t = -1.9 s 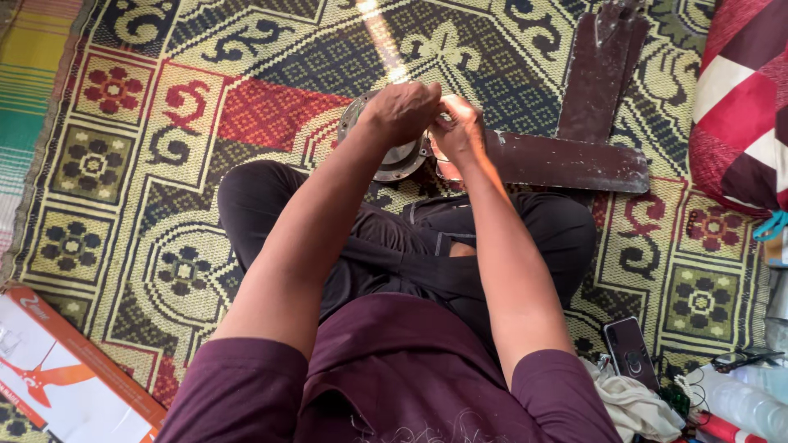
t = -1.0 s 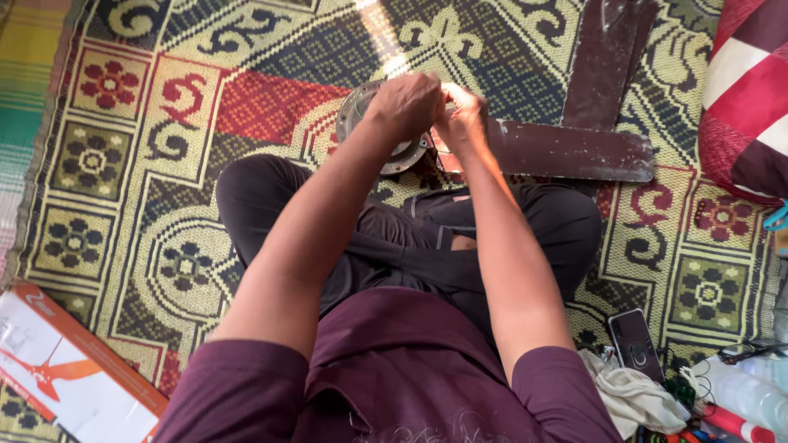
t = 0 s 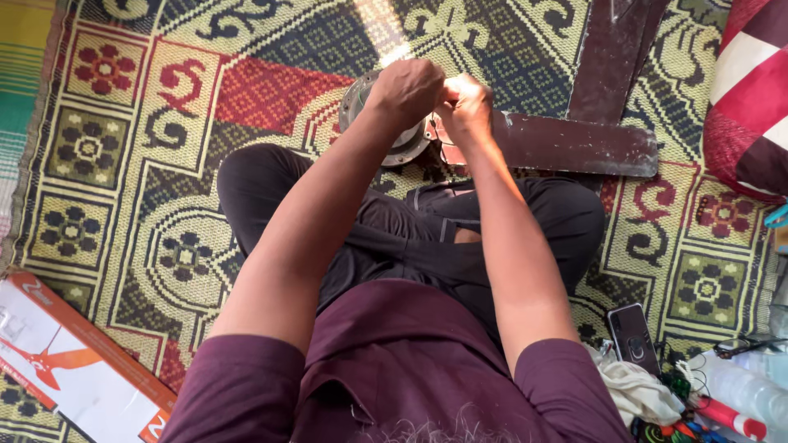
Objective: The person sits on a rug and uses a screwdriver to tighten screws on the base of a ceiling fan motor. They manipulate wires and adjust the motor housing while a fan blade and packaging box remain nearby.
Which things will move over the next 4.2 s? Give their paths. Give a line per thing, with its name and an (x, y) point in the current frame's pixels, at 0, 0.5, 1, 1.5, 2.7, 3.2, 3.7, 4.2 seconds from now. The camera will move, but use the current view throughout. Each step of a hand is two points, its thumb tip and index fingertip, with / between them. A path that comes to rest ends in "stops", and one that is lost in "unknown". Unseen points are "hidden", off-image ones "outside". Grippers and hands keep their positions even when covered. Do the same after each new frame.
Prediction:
blue-handled screwdriver: hidden hidden hidden hidden (469, 80) (463, 86) (457, 92) hidden
left hand: (434, 89)/(423, 92) (444, 93)/(438, 82) (445, 99)/(427, 87) (441, 97)/(440, 86) (444, 96)/(458, 73) (462, 94)/(451, 86) (438, 100)/(444, 92) (457, 103)/(434, 99)
right hand: (430, 98)/(438, 100) (444, 94)/(439, 86) (436, 101)/(435, 100) (440, 96)/(444, 90) (457, 93)/(456, 98) (450, 103)/(449, 93) (452, 108)/(455, 104) (435, 109)/(444, 108)

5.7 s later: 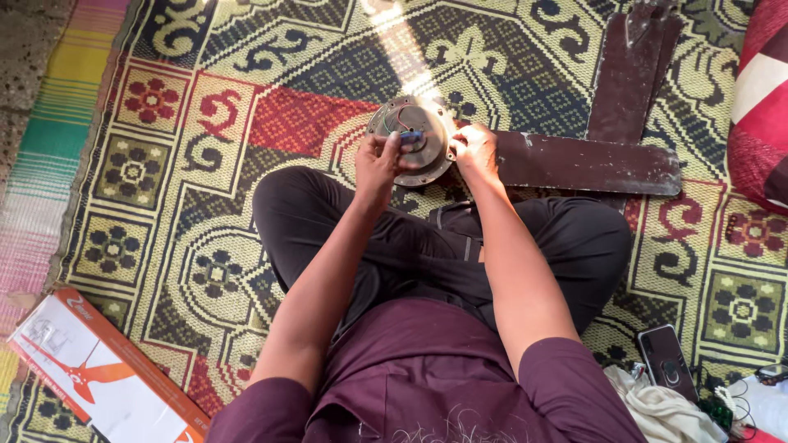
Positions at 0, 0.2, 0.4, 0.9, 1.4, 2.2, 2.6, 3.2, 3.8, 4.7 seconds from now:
blue-handled screwdriver: (416, 135) (420, 119) (421, 124) (431, 125) (410, 124) (425, 140) (410, 127) (373, 163) (352, 179) (293, 110)
brown fan blade: (571, 162) (571, 162) (571, 162) (571, 162) (571, 162) (580, 156) (595, 133) (562, 182) (525, 200) (440, 173)
left hand: (390, 136)/(392, 146) (395, 135)/(397, 143) (402, 145)/(400, 151) (406, 153)/(414, 148) (391, 150)/(396, 146) (413, 177)/(423, 170) (416, 162)/(420, 153) (395, 167)/(389, 173) (383, 189)/(385, 186) (336, 107)/(334, 106)
right hand: (452, 142)/(455, 138) (452, 143)/(456, 141) (452, 139)/(460, 138) (457, 151)/(460, 150) (454, 198)/(455, 201) (502, 190)/(500, 118) (490, 168)/(496, 76) (454, 158)/(503, 59) (410, 213)/(423, 121) (559, 243)/(555, 236)

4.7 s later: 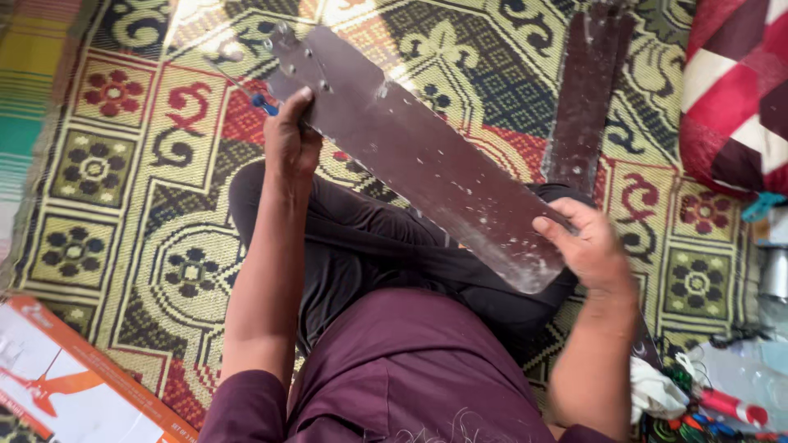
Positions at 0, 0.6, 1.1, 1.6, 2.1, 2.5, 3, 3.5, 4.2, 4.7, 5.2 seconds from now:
blue-handled screwdriver: (257, 100) (264, 90) (278, 106) (317, 103) (348, 106) (311, 126) (333, 115) (319, 102) (389, 145) (390, 147) (391, 152)
brown fan blade: (416, 160) (569, 95) (594, 88) (578, 74) (573, 85) stops
left hand: (304, 96)/(301, 94) (298, 65)/(314, 75) (325, 100)/(305, 124) (335, 125)/(329, 128) (354, 130)/(355, 127) (327, 142)/(331, 132) (340, 131)/(347, 121) (331, 123)/(343, 119) (413, 155)/(415, 146) (413, 152)/(416, 149) (414, 154)/(411, 153)
right hand: (534, 224)/(530, 218) (597, 180)/(598, 169) (607, 150)/(601, 140) (582, 156)/(590, 151) (467, 162)/(473, 144) (427, 183)/(419, 169) (436, 182)/(424, 177) (427, 177)/(428, 169) (432, 154)/(434, 150) (428, 151)/(429, 148) (428, 152)/(426, 153)

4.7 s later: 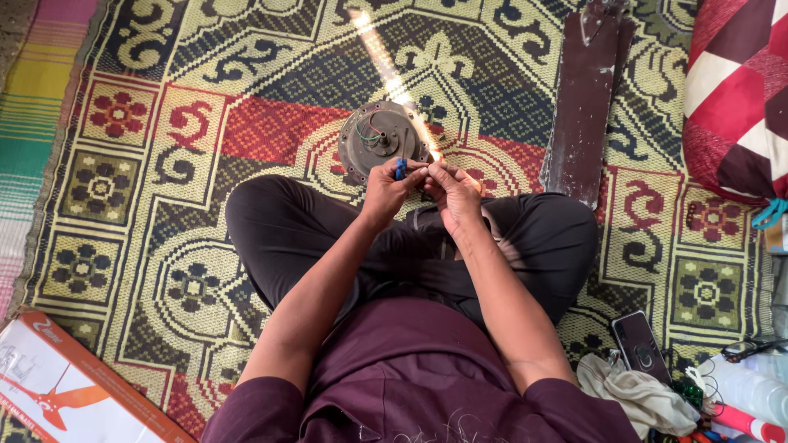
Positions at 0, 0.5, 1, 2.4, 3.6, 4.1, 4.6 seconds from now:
blue-handled screwdriver: (400, 166) (402, 172) (423, 187) (405, 156) (384, 138) (378, 139) (378, 137)
left hand: (423, 171)/(426, 168) (424, 174)/(422, 172) (427, 192)/(426, 166) (418, 187)/(382, 157) (385, 177)/(363, 112) (386, 177)/(360, 118) (387, 176)/(357, 121)
right hand: (437, 169)/(438, 166) (437, 169)/(435, 170) (440, 171)/(434, 166) (471, 161)/(471, 160) (415, 173)/(415, 168) stops

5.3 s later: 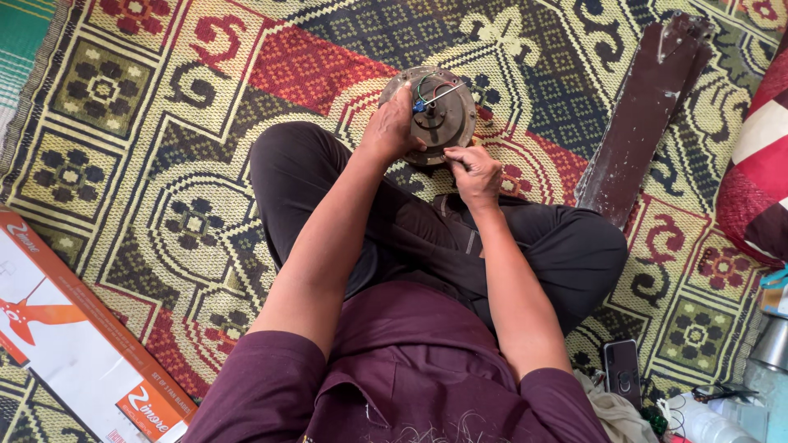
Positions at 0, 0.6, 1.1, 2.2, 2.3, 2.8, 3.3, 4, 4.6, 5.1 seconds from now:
blue-handled screwdriver: (425, 103) (424, 104) (424, 104) (427, 98) (430, 98) (414, 96) (415, 103) (436, 129) (470, 114) (483, 111)
left hand: (421, 148)/(405, 85) (420, 149)/(404, 89) (422, 149)/(408, 101) (434, 141)/(405, 75) (437, 138)/(411, 74) (431, 131)/(400, 83) (428, 131)/(404, 88) (423, 136)/(429, 126) (469, 128)/(471, 99) (483, 123)/(486, 97)
right hand: (450, 159)/(448, 151) (445, 158)/(444, 153) (442, 158)/(447, 155) (441, 159)/(445, 157) (438, 160)/(442, 153) (443, 162)/(449, 157) (445, 166)/(446, 148) (469, 152)/(485, 122) (453, 145)/(457, 141) (452, 156)/(451, 155)

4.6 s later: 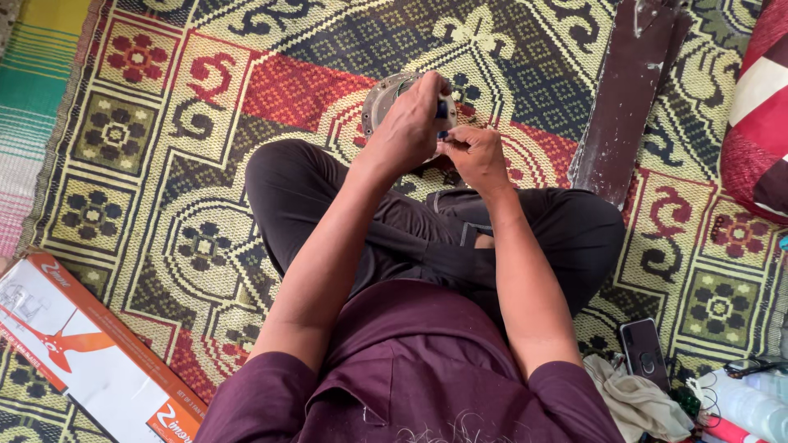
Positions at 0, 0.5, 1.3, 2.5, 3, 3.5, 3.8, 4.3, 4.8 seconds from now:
left hand: (445, 124)/(440, 96) (458, 117)/(456, 91) (453, 120)/(442, 102) (451, 123)/(437, 106) (444, 124)/(434, 107) (458, 131)/(451, 113) (459, 124)/(465, 106) (467, 133)/(471, 115) (449, 133)/(470, 114)
right hand: (437, 143)/(441, 139) (440, 154)/(439, 153) (440, 140)/(444, 139) (442, 142)/(442, 138) (436, 138)/(438, 127) (445, 134)/(445, 137) (446, 137)/(452, 125) (448, 130)/(453, 128) (445, 132)/(449, 137)

